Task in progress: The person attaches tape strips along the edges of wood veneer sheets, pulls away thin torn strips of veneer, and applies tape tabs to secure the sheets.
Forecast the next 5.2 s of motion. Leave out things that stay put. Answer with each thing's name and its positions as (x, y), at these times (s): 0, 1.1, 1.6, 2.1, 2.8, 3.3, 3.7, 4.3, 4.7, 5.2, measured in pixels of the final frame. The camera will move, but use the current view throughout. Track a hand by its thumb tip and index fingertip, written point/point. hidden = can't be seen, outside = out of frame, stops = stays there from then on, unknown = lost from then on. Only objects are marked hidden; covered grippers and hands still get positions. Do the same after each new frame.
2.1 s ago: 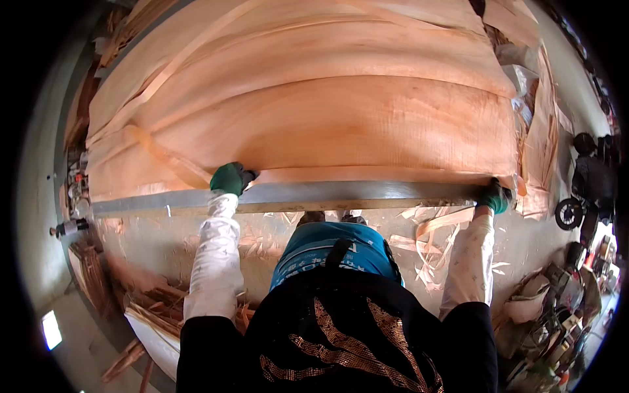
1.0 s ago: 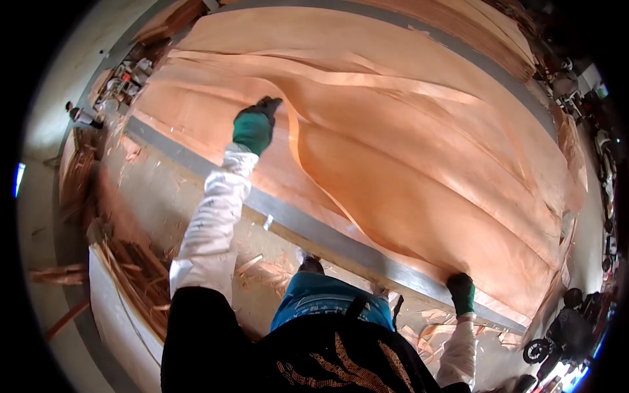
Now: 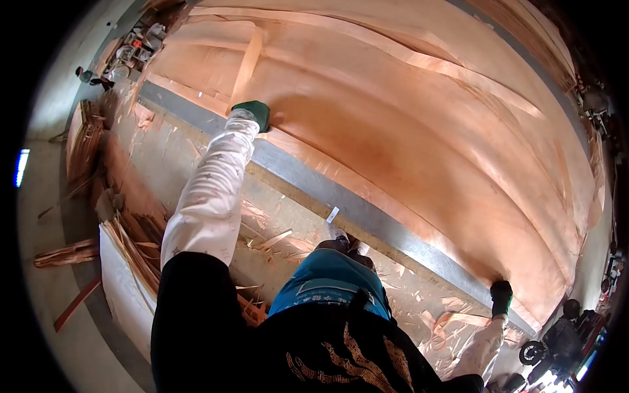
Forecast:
long narrow veneer strip: (314, 158) (286, 136) (305, 151) (278, 141) (217, 141) (231, 125) (231, 127) (279, 126) stops
white perforated tape strip: (332, 214) (332, 214) (332, 214) (332, 214) (332, 214) (332, 214) (332, 214) (332, 214) (332, 214) (303, 217)
left hand: (268, 126)/(261, 119) (224, 23)/(227, 17) (240, 21)/(246, 14) (224, 29)/(228, 25) (134, 102)/(132, 99) (165, 81)/(163, 67) (168, 80)/(166, 63) (142, 104)/(139, 97) (204, 164)/(211, 156) (284, 208)/(288, 215)
right hand: (494, 286)/(493, 291) (338, 162)/(344, 174) (340, 166)/(347, 178) (345, 169)/(352, 180) (352, 173)/(356, 181) (351, 176)/(357, 180) (349, 174)/(355, 179) (338, 176)/(342, 173) (336, 239)/(349, 234) (282, 226)/(287, 223)

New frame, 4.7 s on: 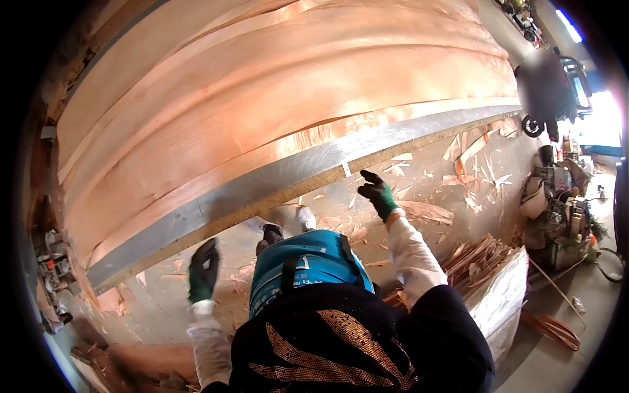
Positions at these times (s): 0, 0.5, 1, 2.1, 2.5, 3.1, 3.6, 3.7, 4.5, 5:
white perforated tape strip: (346, 169) (330, 193) (209, 232) (79, 269) (86, 267) (96, 292) (82, 271) (79, 267) (93, 288) (95, 288)
left hand: (213, 254)/(210, 242) (313, 203)/(317, 207) (212, 248)/(215, 243) (80, 271)/(82, 269) (86, 269)/(87, 266) (86, 285)/(88, 281) (83, 276)/(84, 272) (80, 272)/(82, 267) stops
right hand: (360, 186)/(362, 174) (326, 217)/(326, 211) (252, 230)/(244, 221) (103, 247)/(95, 243) (86, 255)/(81, 252) (84, 261)/(81, 259) stops

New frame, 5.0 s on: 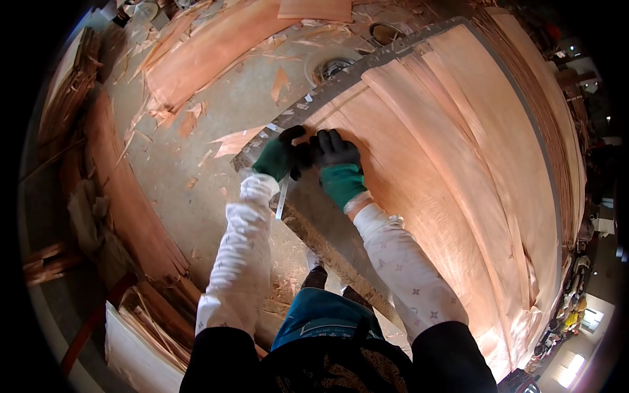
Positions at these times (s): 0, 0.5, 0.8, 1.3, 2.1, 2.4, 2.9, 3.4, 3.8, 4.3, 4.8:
white perforated tape strip: (282, 196) (257, 213) (309, 265) (388, 222) (344, 315) (452, 322) (436, 316) (395, 370) (477, 358) (466, 353) (440, 386)
left hand: (308, 146)/(309, 135) (243, 192)/(242, 196) (305, 261)/(306, 259) (377, 230)/(379, 217) (345, 318)/(340, 309) (445, 330)/(448, 319) (433, 316)/(431, 313) (407, 360)/(403, 355) (471, 364)/(474, 357) (464, 355)/(464, 352) (448, 381)/(445, 378)
right hand: (319, 156)/(318, 139) (323, 180)/(323, 161) (393, 250)/(399, 237) (403, 245)/(406, 234) (451, 323)/(457, 314) (459, 326)/(465, 321) (439, 317)/(447, 308) (473, 362)/(479, 357) (479, 359)/(481, 357) (467, 356)/(475, 350) (485, 378)/(489, 375)

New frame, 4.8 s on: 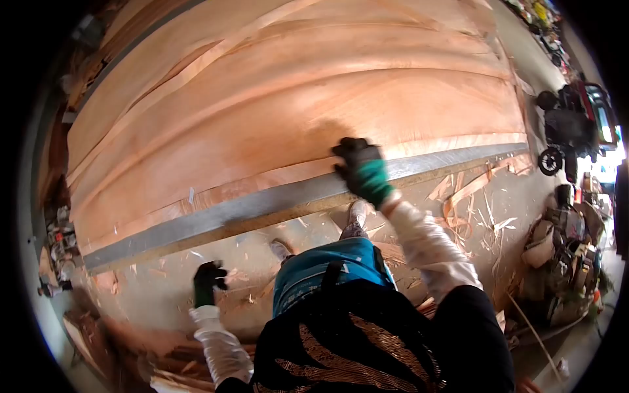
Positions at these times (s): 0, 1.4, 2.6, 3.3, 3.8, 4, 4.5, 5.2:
white perforated tape strip: (228, 275) (353, 228) (426, 189) (498, 137) (488, 143) (489, 138) (535, 245) (455, 265)
left hand: (215, 262)/(218, 260) (373, 216)/(370, 214) (449, 160)/(443, 165) (519, 142)/(513, 134) (509, 142)/(505, 140) (523, 149)/(517, 144) (572, 289)/(569, 288) (571, 303)/(586, 223)
right hand: (334, 166)/(330, 154) (476, 146)/(474, 135) (494, 145)/(491, 139) (525, 134)/(523, 129) (517, 145)/(516, 135) (512, 145)/(510, 134) (510, 138)/(507, 134) (342, 75)/(330, 57)

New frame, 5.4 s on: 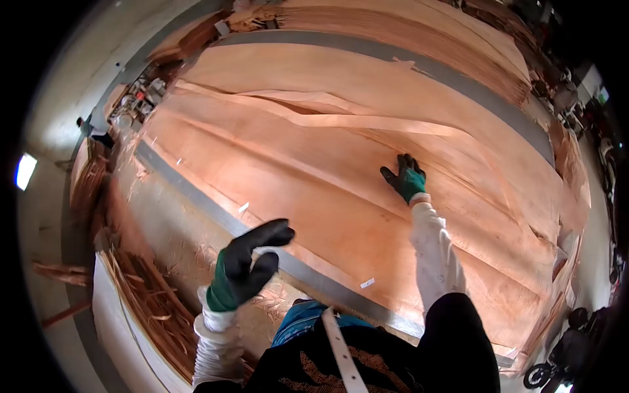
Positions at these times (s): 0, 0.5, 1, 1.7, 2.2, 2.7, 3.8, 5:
long narrow veneer strip: (329, 121) (329, 121) (329, 121) (329, 121) (329, 121) (329, 121) (329, 121) (353, 218)
wide veneer sheet: (329, 160) (329, 160) (364, 207) (355, 198) (362, 201) (340, 214) (424, 200) (424, 200)
left hand: (275, 257)/(280, 224) (349, 171)/(354, 150) (344, 162)/(352, 150) (325, 152)/(333, 142) (324, 151)/(330, 131) (301, 153)/(308, 148) (293, 224)/(296, 215) (378, 193)/(384, 194)
right hand: (383, 176)/(399, 159) (370, 203)/(384, 187) (380, 173)/(381, 163) (387, 185)/(388, 183) (384, 182)/(391, 178) (412, 215)/(411, 213) (376, 291)/(374, 282) (445, 220)/(443, 206)

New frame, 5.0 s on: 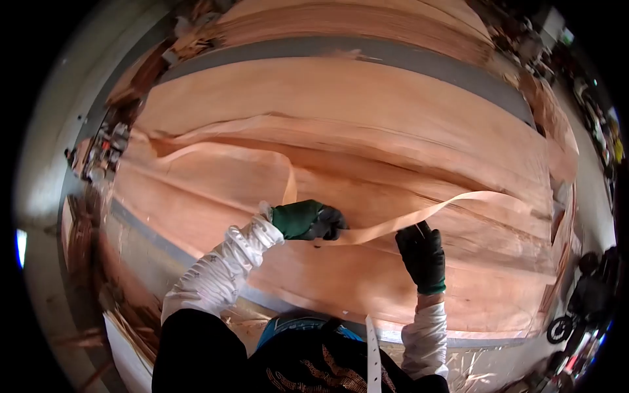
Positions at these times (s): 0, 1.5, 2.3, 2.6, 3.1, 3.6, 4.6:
long narrow veneer strip: (329, 234) (352, 332) (393, 344) (389, 344) (336, 329) (310, 308) (234, 250)
left hand: (334, 230)/(342, 227) (294, 309)/(293, 300) (338, 329)/(334, 323) (333, 326)/(330, 319) (309, 322)/(305, 318) (312, 300)/(298, 297) (188, 200)/(190, 181)
right hand: (419, 237)/(414, 218) (495, 339)/(494, 341) (506, 335)/(510, 340) (507, 334)/(516, 335) (503, 329)/(505, 328) (506, 327)/(506, 327) (373, 308)/(373, 310)

